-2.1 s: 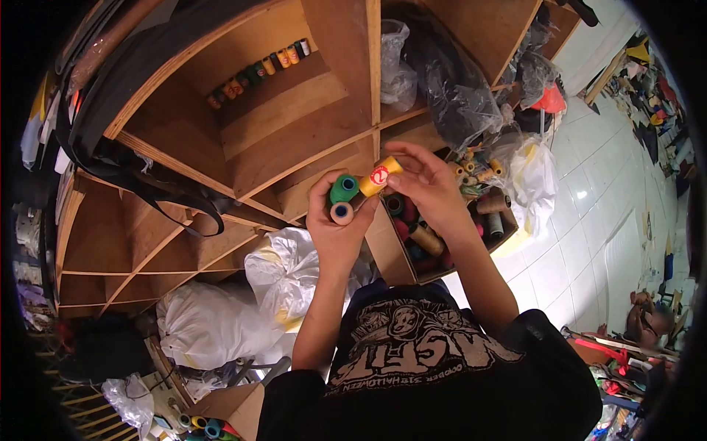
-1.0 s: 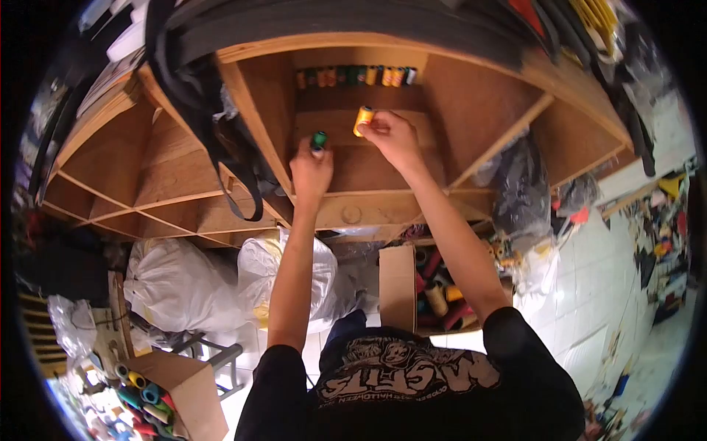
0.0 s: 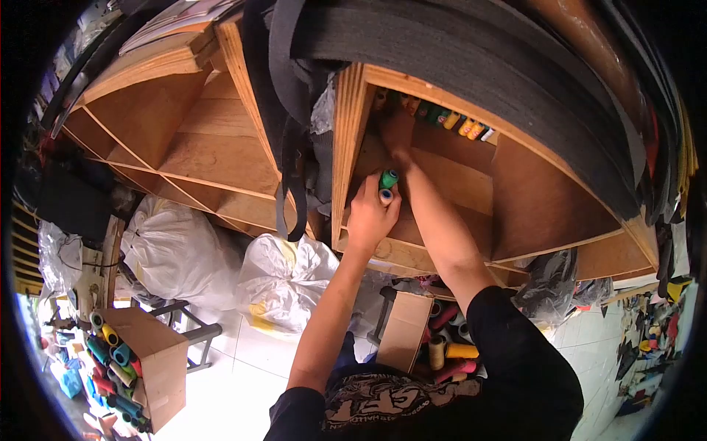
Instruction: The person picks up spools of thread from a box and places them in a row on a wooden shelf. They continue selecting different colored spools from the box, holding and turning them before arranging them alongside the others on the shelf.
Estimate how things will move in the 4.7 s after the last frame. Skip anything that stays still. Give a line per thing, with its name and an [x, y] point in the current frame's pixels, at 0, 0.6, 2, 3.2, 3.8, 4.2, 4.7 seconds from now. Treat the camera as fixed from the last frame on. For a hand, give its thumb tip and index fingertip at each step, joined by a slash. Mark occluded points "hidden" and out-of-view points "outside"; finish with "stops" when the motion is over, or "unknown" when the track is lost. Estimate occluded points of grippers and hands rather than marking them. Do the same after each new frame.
green thread spool: [389, 179] [387, 179] [387, 180] [385, 178] [394, 186] [409, 182] [413, 173]
left hand: [394, 187]/[384, 174] [395, 189]/[384, 175] [394, 189]/[383, 170] [393, 189]/[379, 174] [397, 199]/[388, 180] [405, 196]/[397, 173] [402, 188]/[393, 174]
right hand: [377, 106]/[385, 104] [394, 119]/[393, 113] [387, 133]/[386, 122] [429, 219]/[424, 215] [427, 223]/[427, 206] [419, 184]/[414, 177] [422, 173]/[420, 168]

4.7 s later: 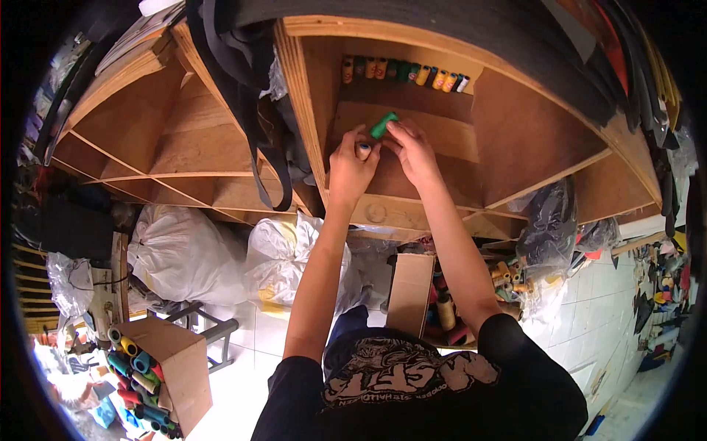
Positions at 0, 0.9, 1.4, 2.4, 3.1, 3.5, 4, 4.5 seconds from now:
green thread spool: [383, 126] [357, 92] [346, 78] stops
beige thread spool: [363, 150] [356, 147] [352, 141] [368, 122] hidden hidden hidden hidden
left hand: [376, 143]/[364, 130] [368, 143]/[356, 128] [370, 145]/[340, 119] [368, 141]/[356, 124] [361, 144]/[353, 132] [361, 143]/[352, 133] [368, 162]/[369, 153] [512, 324]/[516, 319]
right hand: [394, 125]/[392, 121] [347, 80]/[351, 73] [366, 116]/[363, 115] [376, 127]/[375, 115] [343, 84]/[351, 83] [352, 91]/[359, 88] [476, 281]/[475, 275] [527, 282]/[530, 278]

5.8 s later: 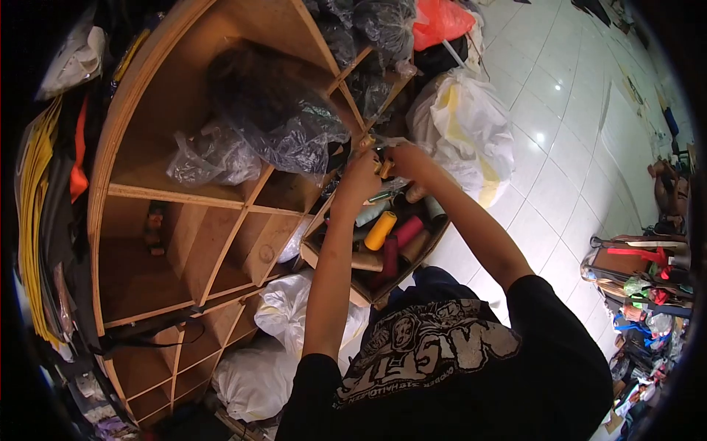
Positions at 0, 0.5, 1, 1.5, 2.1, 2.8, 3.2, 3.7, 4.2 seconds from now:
yellow thread spool: hidden [367, 159] [271, 246] [190, 287] [163, 300] [158, 268] [153, 265] stops
yellow thread spool: hidden hidden [261, 226] [203, 291] [202, 299] [190, 291] [186, 286] [182, 280] [176, 276]
yellow thread spool: hidden [322, 187] [238, 252] [197, 307] [193, 307] [189, 302] [182, 289] stops
left hand: [378, 177]/[373, 152] [338, 183]/[327, 160] [252, 239]/[249, 224] [196, 297]/[195, 279] [195, 294]/[188, 284] [183, 292]/[183, 291] [177, 283]/[176, 284] [181, 283]/[179, 284] [174, 283]/[174, 276]
right hand: [392, 173]/[389, 159] [375, 170]/[377, 150] [288, 236]/[282, 202] [209, 278]/[204, 253] [182, 295]/[180, 277] [170, 264]/[166, 256] [163, 259]/[161, 254] [163, 257]/[161, 252] [175, 275]/[173, 267]

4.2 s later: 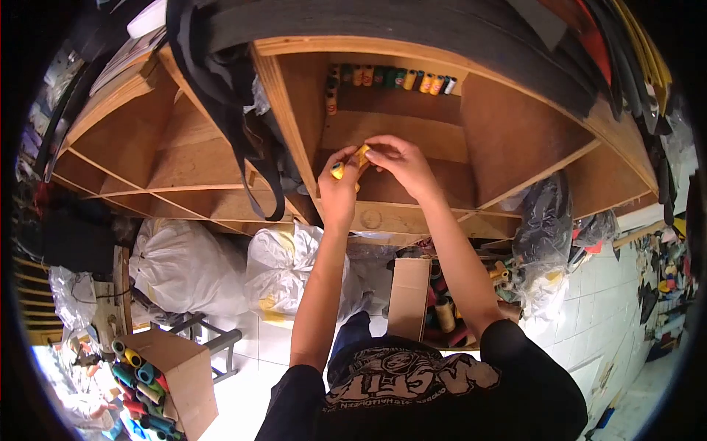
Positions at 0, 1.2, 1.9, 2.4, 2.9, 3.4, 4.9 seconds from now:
yellow thread spool: [361, 155] [386, 150] [395, 151] [458, 92] [455, 91] hidden [452, 91]
yellow thread spool: [338, 171] [349, 171] [360, 169] [374, 165] stops
left hand: [351, 156]/[353, 149] [374, 161]/[370, 150] [386, 162]/[382, 152] [390, 164]/[386, 151] [392, 162]/[385, 151] [391, 166]/[385, 153] [397, 167]/[390, 160]
right hand: [370, 155]/[367, 145] [383, 163]/[383, 148] [411, 142]/[406, 138] [461, 87]/[461, 80] [458, 79]/[457, 77] [454, 78]/[454, 78] [368, 149]/[372, 144]

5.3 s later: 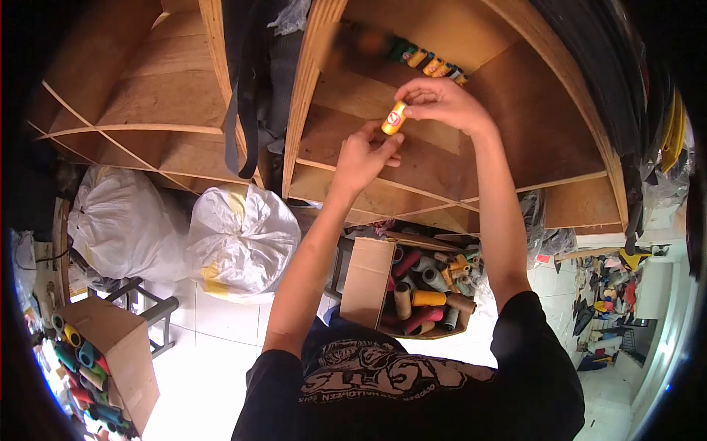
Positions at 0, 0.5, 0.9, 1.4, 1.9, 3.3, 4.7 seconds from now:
yellow thread spool: [394, 118] [375, 65] [357, 42] hidden hidden hidden hidden
left hand: [400, 137]/[392, 128] [393, 137]/[368, 108] [387, 134]/[365, 106] [388, 136]/[366, 107] [383, 137]/[380, 118] [474, 278]/[475, 269] [524, 300]/[522, 298]
right hand: [405, 113]/[397, 101] [386, 61]/[385, 50] [363, 33]/[361, 32] [357, 31]/[355, 32] [422, 125]/[418, 119] [476, 276]/[475, 264] [540, 302]/[531, 289]

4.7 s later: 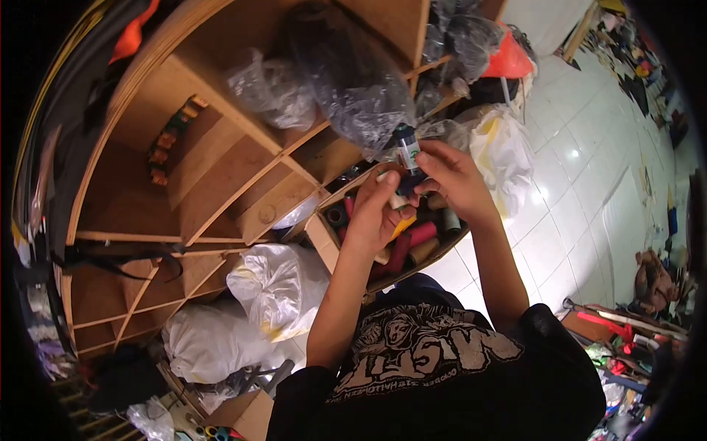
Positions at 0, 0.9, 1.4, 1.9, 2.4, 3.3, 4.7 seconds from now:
navy thread spool with white label: [408, 150] [188, 216] [174, 240] [178, 242] [176, 244] [186, 231] [162, 161]
navy thread spool with white label: [410, 184] [203, 257] [207, 255] [212, 253] [189, 253] [195, 248] [178, 199]
cream thread spool with green core: [391, 191] [180, 260] [191, 266] [197, 264] [193, 268] [197, 261] [178, 211]
left hand: [394, 175]/[399, 172] [187, 250]/[189, 246] [198, 253]/[187, 240] [201, 250]/[190, 237] [198, 255]/[179, 237] [199, 248]/[185, 229] [178, 203]/[173, 207]
right hand: [423, 155]/[410, 147] [187, 225]/[184, 195] [182, 254]/[166, 217] [182, 248]/[170, 222] [182, 256]/[169, 222] [188, 240]/[186, 217] [159, 168]/[157, 157]

